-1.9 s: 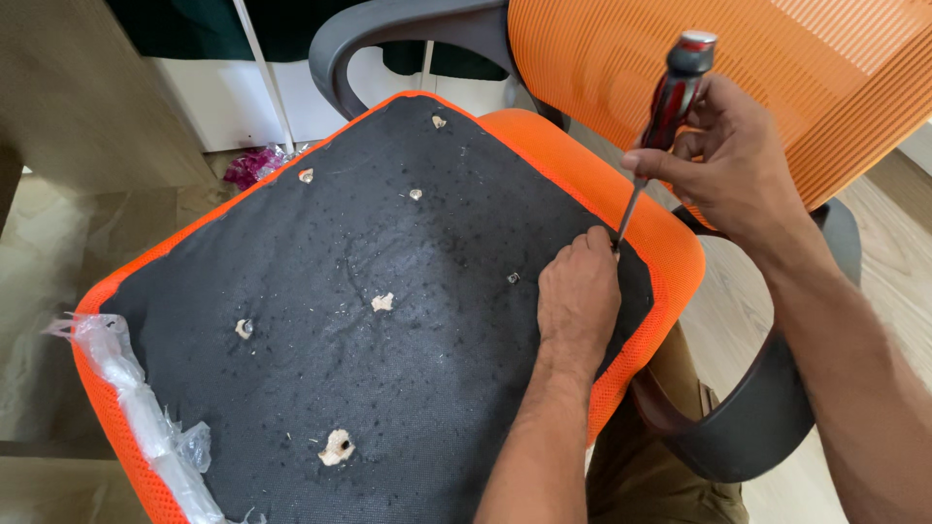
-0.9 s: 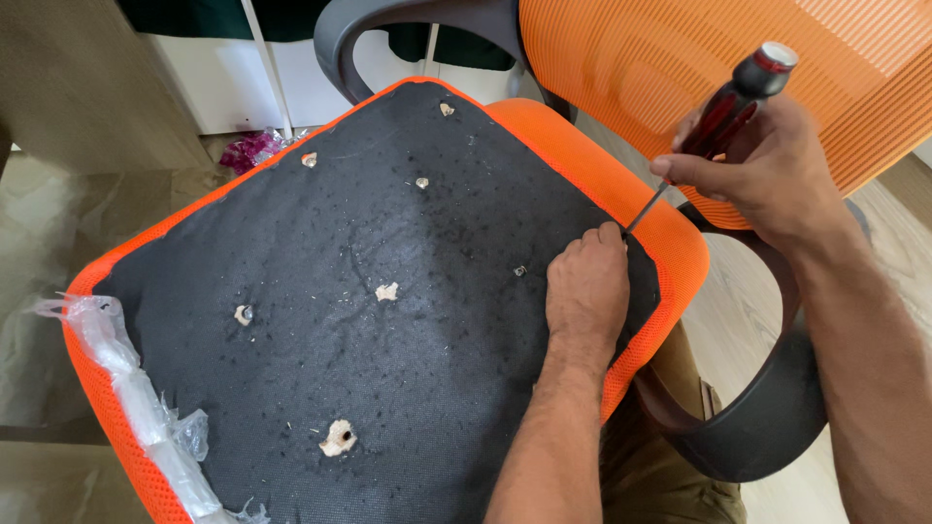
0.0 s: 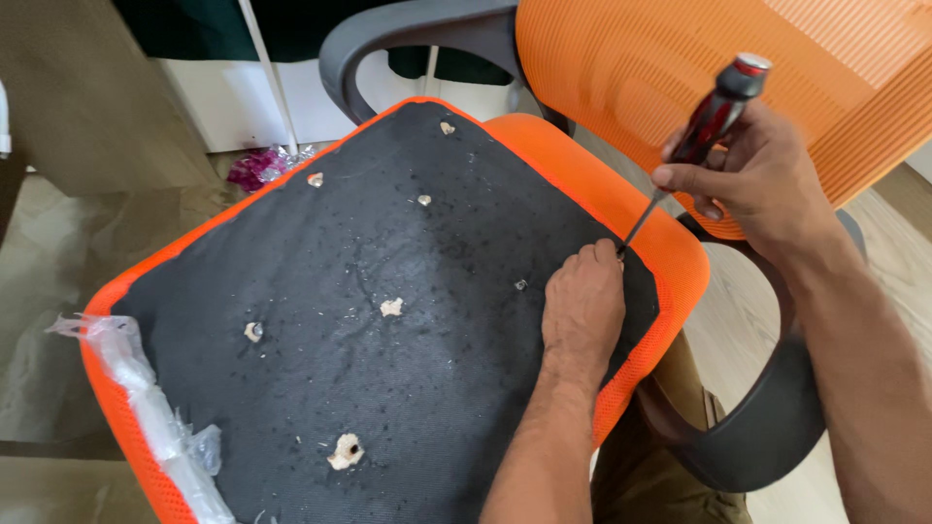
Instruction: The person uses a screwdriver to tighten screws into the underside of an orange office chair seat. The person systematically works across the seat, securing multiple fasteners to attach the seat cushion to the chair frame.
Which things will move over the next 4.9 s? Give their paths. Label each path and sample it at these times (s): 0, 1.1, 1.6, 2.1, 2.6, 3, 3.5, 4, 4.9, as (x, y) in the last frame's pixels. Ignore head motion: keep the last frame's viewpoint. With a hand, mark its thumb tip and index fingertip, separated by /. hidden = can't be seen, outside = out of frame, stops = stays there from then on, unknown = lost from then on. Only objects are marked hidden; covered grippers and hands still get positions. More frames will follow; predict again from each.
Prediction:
right hand: (665, 175)/(689, 138) (685, 167)/(702, 138) (681, 167)/(684, 133) (677, 170)/(699, 149) (686, 164)/(691, 126) (685, 163)/(694, 124) (687, 173)/(701, 153) (692, 159)/(691, 131) (677, 158)/(701, 130)

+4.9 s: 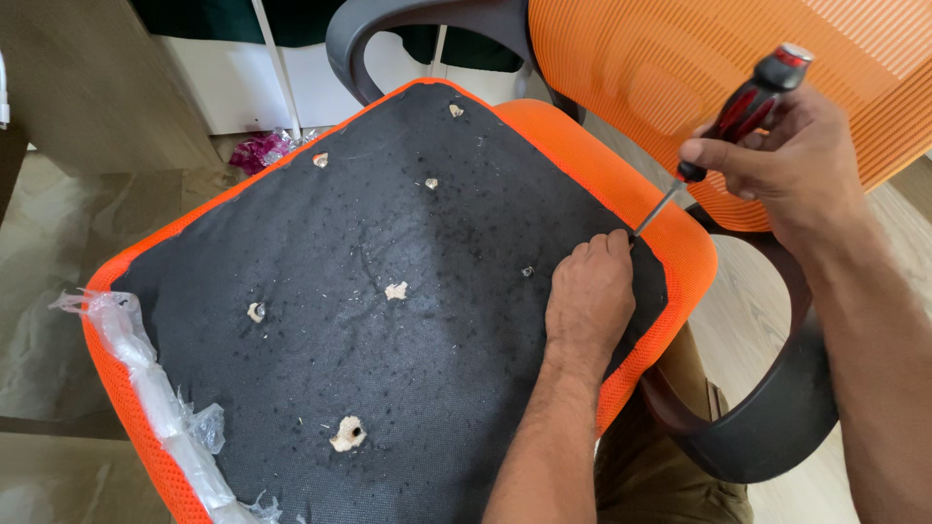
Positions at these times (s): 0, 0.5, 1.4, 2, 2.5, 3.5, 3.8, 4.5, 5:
red and black screwdriver: (721, 138) (718, 132) (729, 135) (724, 141) (730, 139) (737, 143) stops
right hand: (692, 147)/(719, 118) (705, 153)/(701, 123) (710, 140)/(717, 107) (694, 153)/(713, 132) (718, 147)/(719, 115) (707, 147)/(720, 130) (706, 155)/(724, 134) (706, 154)/(726, 147) (706, 157)/(719, 125)

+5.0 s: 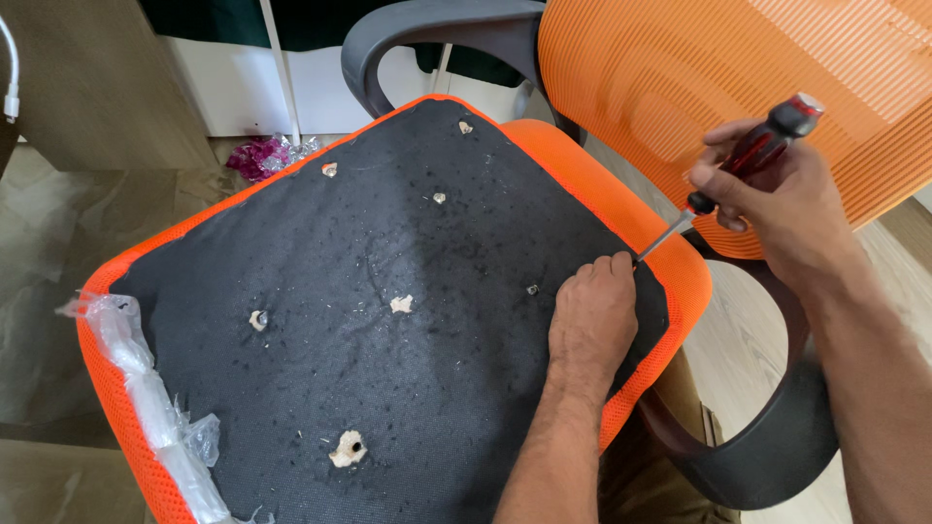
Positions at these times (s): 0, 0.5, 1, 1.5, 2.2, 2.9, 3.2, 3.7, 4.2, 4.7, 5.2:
right hand: (700, 183)/(712, 153) (713, 184)/(709, 150) (705, 179)/(706, 154) (716, 175)/(723, 150) (716, 182)/(718, 148) (719, 176)/(715, 146) (719, 176)/(725, 147) (706, 176)/(719, 141) (724, 179)/(724, 138) (706, 166)/(722, 148) (729, 169)/(731, 145)

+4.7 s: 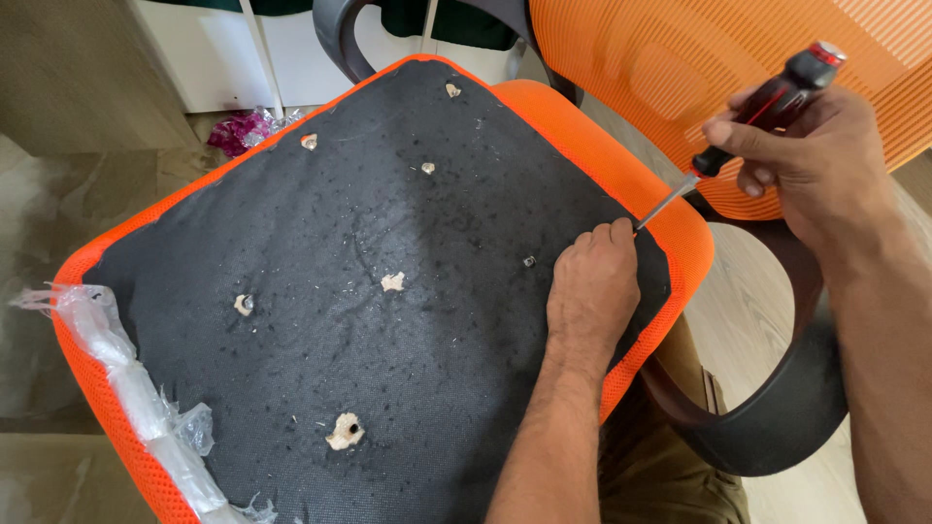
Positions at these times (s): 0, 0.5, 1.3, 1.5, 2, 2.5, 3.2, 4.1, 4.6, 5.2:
right hand: (716, 127)/(734, 108) (741, 130)/(744, 103) (738, 136)/(740, 99) (724, 131)/(753, 99) (728, 138)/(733, 102) (720, 137)/(749, 91) (721, 145)/(747, 108) (723, 143)/(735, 107) (717, 139)/(733, 117) (728, 139)/(742, 101)

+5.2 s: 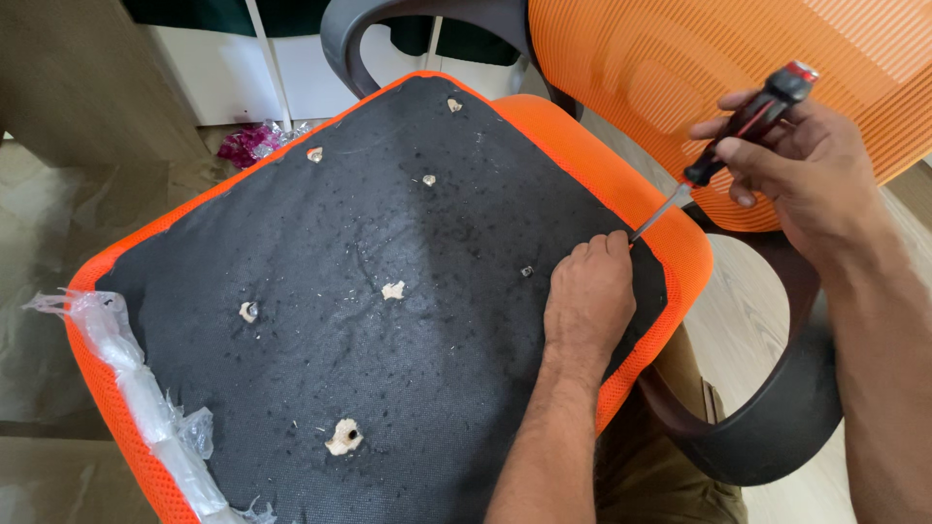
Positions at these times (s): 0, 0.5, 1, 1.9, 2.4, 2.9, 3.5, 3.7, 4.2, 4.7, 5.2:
red and black screwdriver: (727, 144) (732, 149) (734, 147) (722, 148) (717, 148) (716, 147) (718, 150) (712, 148) (723, 167) (715, 153) (727, 169)
left hand: (617, 259)/(617, 254) (616, 260)/(619, 257) (615, 258)/(617, 256) (635, 247)/(613, 239) (636, 238)/(620, 242) (628, 244)/(615, 243) (629, 243)/(618, 247) (627, 244)/(616, 251) (626, 244)/(613, 253) (628, 245)/(614, 253) (635, 258)/(616, 264)
right hand: (724, 150)/(738, 113) (717, 145)/(738, 119) (742, 145)/(747, 111) (709, 148)/(737, 119) (723, 155)/(729, 120) (720, 151)/(725, 116) (701, 160)/(724, 128) (696, 157)/(720, 136) (770, 111)/(744, 145) (713, 80)/(749, 116) (720, 90)/(756, 124)

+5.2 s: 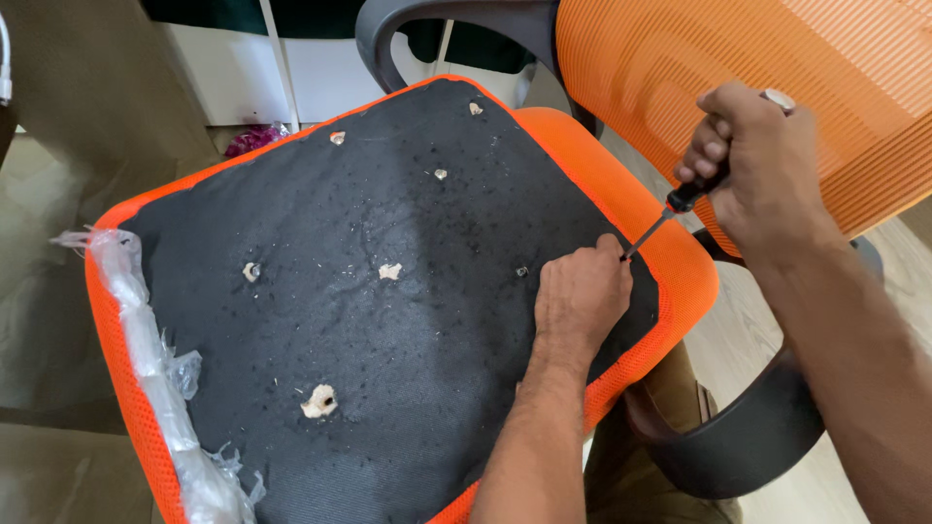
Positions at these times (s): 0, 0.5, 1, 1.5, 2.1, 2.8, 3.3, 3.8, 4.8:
red and black screwdriver: (712, 172) (748, 226) (759, 257) (760, 277) (714, 192) (621, 30) (599, 46) (609, 33) (618, 40)
orange seat cushion with black underside: (379, 290) (382, 304) (390, 313) (393, 323) (388, 326) (380, 326) stops
small dark screw: (625, 258) (635, 297) (646, 311) (648, 326) (636, 329) stops
left hand: (626, 260)/(608, 266) (637, 297)/(622, 293) (644, 311)/(630, 311) (645, 326)/(634, 327) (634, 274)/(605, 270) (514, 140)/(511, 139) (493, 126)/(500, 123) (498, 121)/(501, 107) (509, 124)/(513, 116)
right hand: (707, 97)/(739, 129) (742, 156)/(759, 182) (752, 176)/(793, 222) (739, 217)/(793, 261) (734, 142)/(716, 119) (629, 1)/outside (613, 26)/outside (631, 2)/outside (640, 4)/outside

